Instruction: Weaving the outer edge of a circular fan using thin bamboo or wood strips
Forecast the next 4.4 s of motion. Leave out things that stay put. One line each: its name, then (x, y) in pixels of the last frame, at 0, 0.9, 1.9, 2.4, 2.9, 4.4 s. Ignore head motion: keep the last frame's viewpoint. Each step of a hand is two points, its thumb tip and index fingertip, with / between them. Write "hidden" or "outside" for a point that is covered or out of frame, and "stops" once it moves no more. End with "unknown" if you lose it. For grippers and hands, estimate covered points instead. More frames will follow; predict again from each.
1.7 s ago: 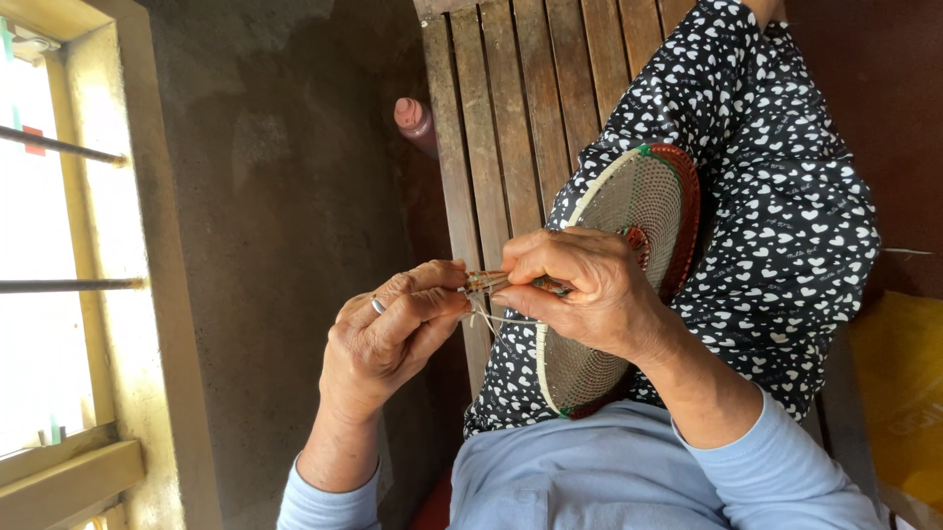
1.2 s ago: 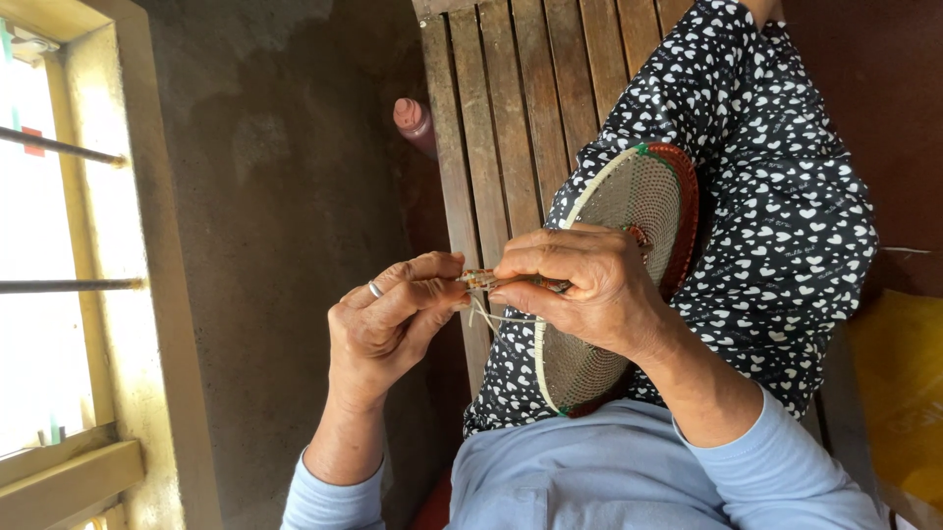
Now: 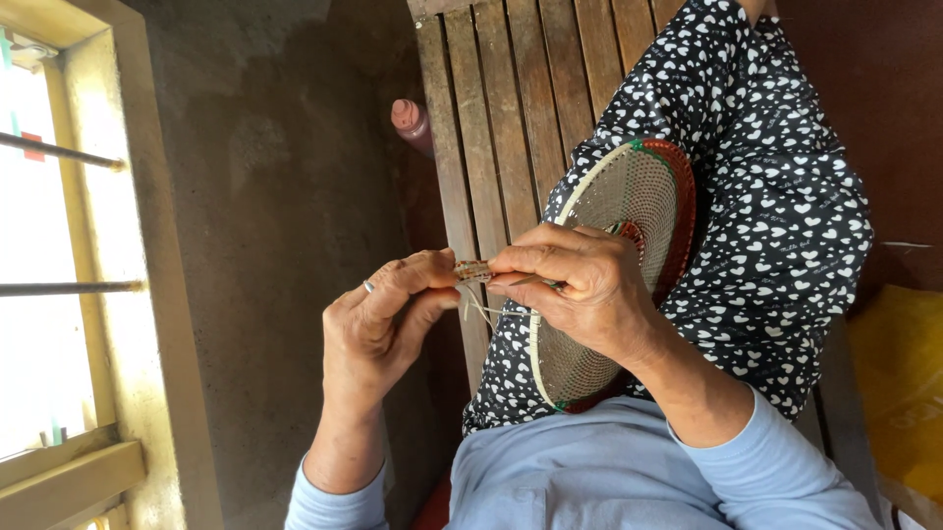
round woven fan with handle: (614, 255) (624, 271) (637, 274) (644, 276) (628, 254) (621, 255)
left hand: (464, 295)/(453, 279) (551, 281)/(548, 246) (563, 268)/(575, 239) (554, 294)/(559, 276) (490, 233)/(496, 222) (494, 235)/(511, 224)
right hand: (489, 275)/(484, 264) (583, 274)/(589, 283) (564, 288)/(564, 286) (574, 327)/(569, 290) (542, 256)/(527, 252) (539, 259)/(525, 247)

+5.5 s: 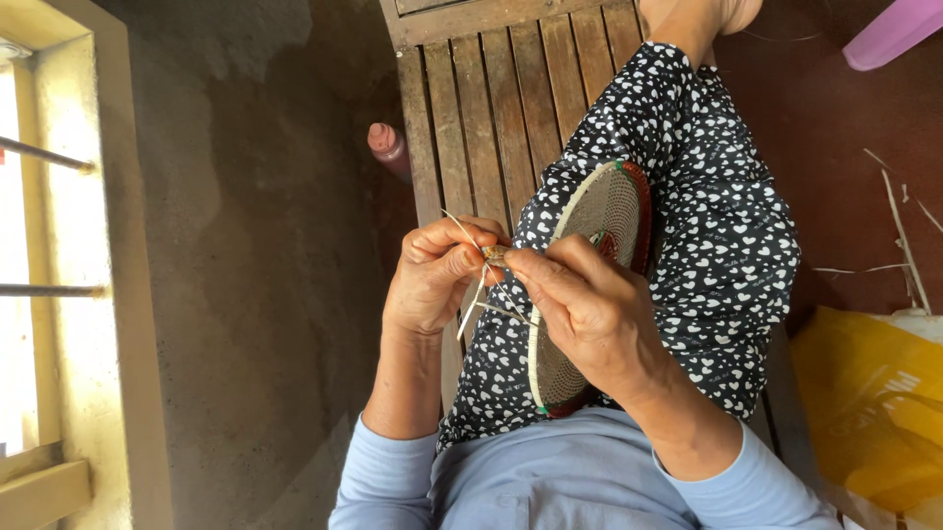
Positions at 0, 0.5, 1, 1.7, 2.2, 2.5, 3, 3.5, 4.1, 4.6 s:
left hand: (479, 250)/(490, 240) (475, 246)/(483, 235) (490, 258)/(488, 228) (484, 259)/(484, 227) stops
right hand: (523, 269)/(507, 254) (519, 270)/(499, 253) (512, 261)/(497, 253) (509, 259)/(496, 252) (515, 261)/(494, 247) (512, 263)/(494, 251) (510, 261)/(494, 250) (509, 255)/(495, 244) stops

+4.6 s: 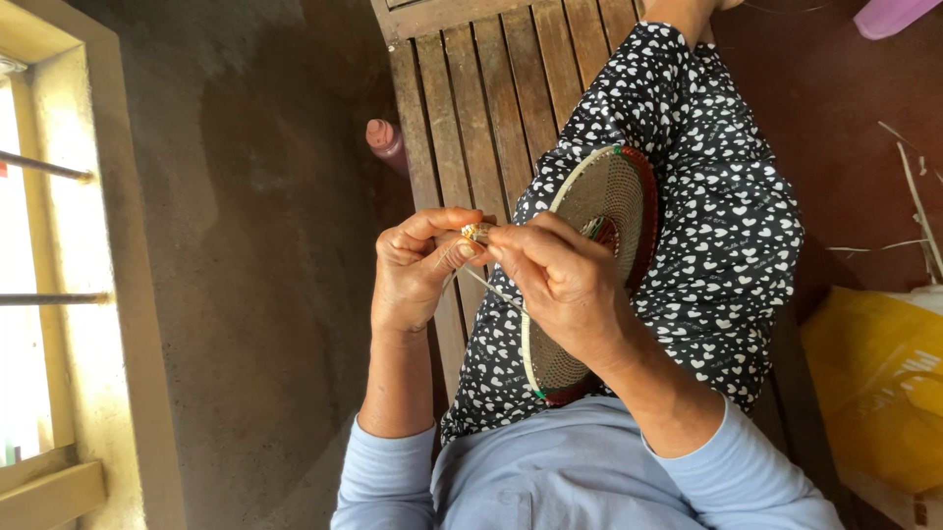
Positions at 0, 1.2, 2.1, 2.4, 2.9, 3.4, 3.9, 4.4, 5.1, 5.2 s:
left hand: (480, 241)/(475, 211) (471, 237)/(470, 212) (461, 242)/(476, 214) (468, 243)/(475, 211) (479, 240)/(478, 211) stops
right hand: (498, 242)/(481, 239) (509, 244)/(495, 231) (513, 241)/(497, 231) (514, 246)/(498, 235) (519, 250)/(500, 240) (513, 251)/(498, 236) (516, 249)/(496, 232) (509, 241)/(490, 231) (506, 239)/(498, 229) (507, 238)/(499, 228)

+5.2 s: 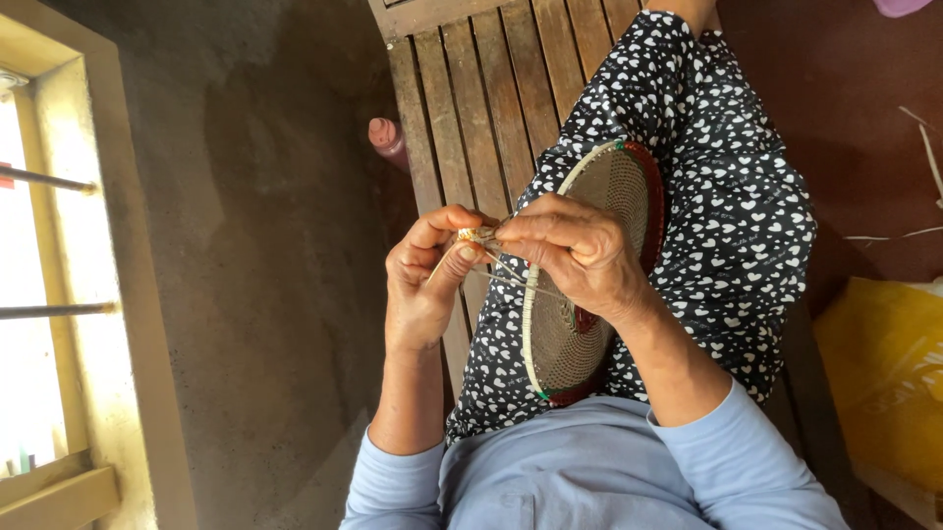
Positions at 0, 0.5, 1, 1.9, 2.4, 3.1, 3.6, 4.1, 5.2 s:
left hand: (476, 242)/(475, 219) (479, 244)/(475, 219) (480, 247)/(479, 222) (501, 252)/(479, 217) (490, 263)/(482, 226) (493, 259)/(500, 256) (491, 265)/(503, 269) (477, 265)/(489, 268) (460, 268)/(463, 261)
right hand: (504, 241)/(496, 232) (503, 237)/(492, 231) (505, 240)/(497, 233) (507, 245)/(492, 238) (501, 254)/(507, 249) (514, 317)/(515, 272) (513, 291)/(513, 282) (501, 272)/(501, 272) (487, 274)/(486, 263)

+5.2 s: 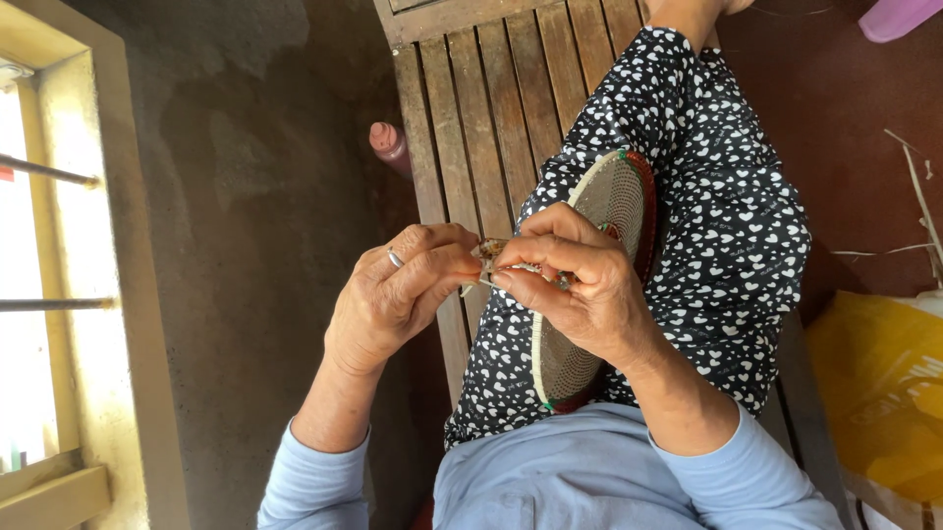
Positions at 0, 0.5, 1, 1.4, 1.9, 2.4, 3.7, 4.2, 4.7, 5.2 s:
left hand: (472, 267)/(475, 260) (475, 264)/(473, 257) (471, 252)/(464, 253) (467, 256)/(458, 256) (455, 261)/(450, 260) (454, 256)/(456, 256) (472, 242)/(474, 234) (482, 243)/(483, 232) (473, 241)/(470, 237) (486, 238)/(487, 230)
right hand: (497, 274)/(496, 263) (496, 266)/(493, 260) (499, 257)/(506, 256) (494, 249)/(503, 251) (492, 246)/(504, 253) (490, 246)/(505, 255) (498, 245)/(502, 247) stops

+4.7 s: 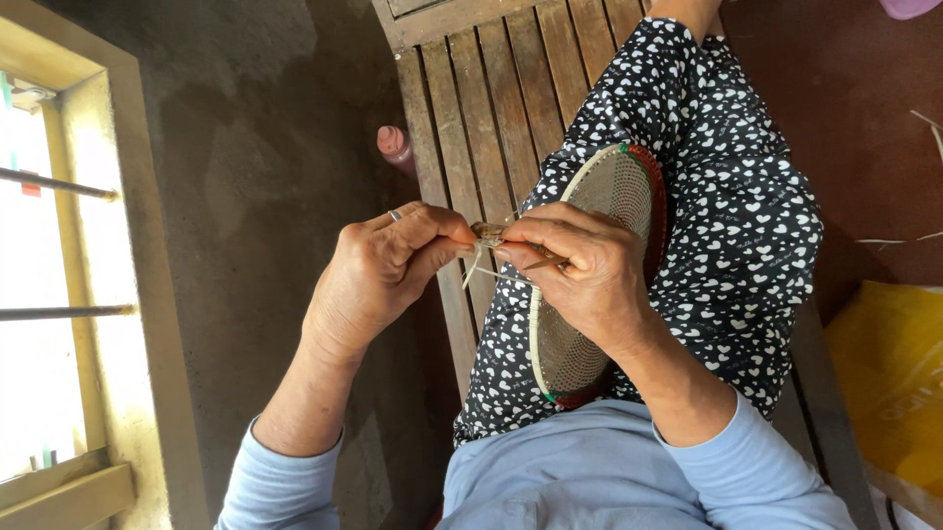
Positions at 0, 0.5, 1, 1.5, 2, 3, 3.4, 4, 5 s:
round woven fan with handle: (598, 262) (599, 263) (603, 268) (625, 274) (676, 290) (636, 273) (626, 271) stops
left hand: (469, 243)/(466, 239) (483, 240)/(483, 232) (522, 254)/(524, 219) (557, 243)/(569, 212) (624, 298)/(635, 265) (531, 226)/(537, 220) (513, 217)/(525, 209) (527, 230)/(533, 214) (509, 228)/(520, 210)
right hand: (499, 241)/(500, 239) (497, 242)/(501, 243) (543, 248)/(550, 257) (598, 256)/(604, 251) (628, 316)/(623, 315) (578, 254)/(560, 243) (562, 247)/(545, 228) (554, 238)/(540, 228) (543, 241)/(531, 235)

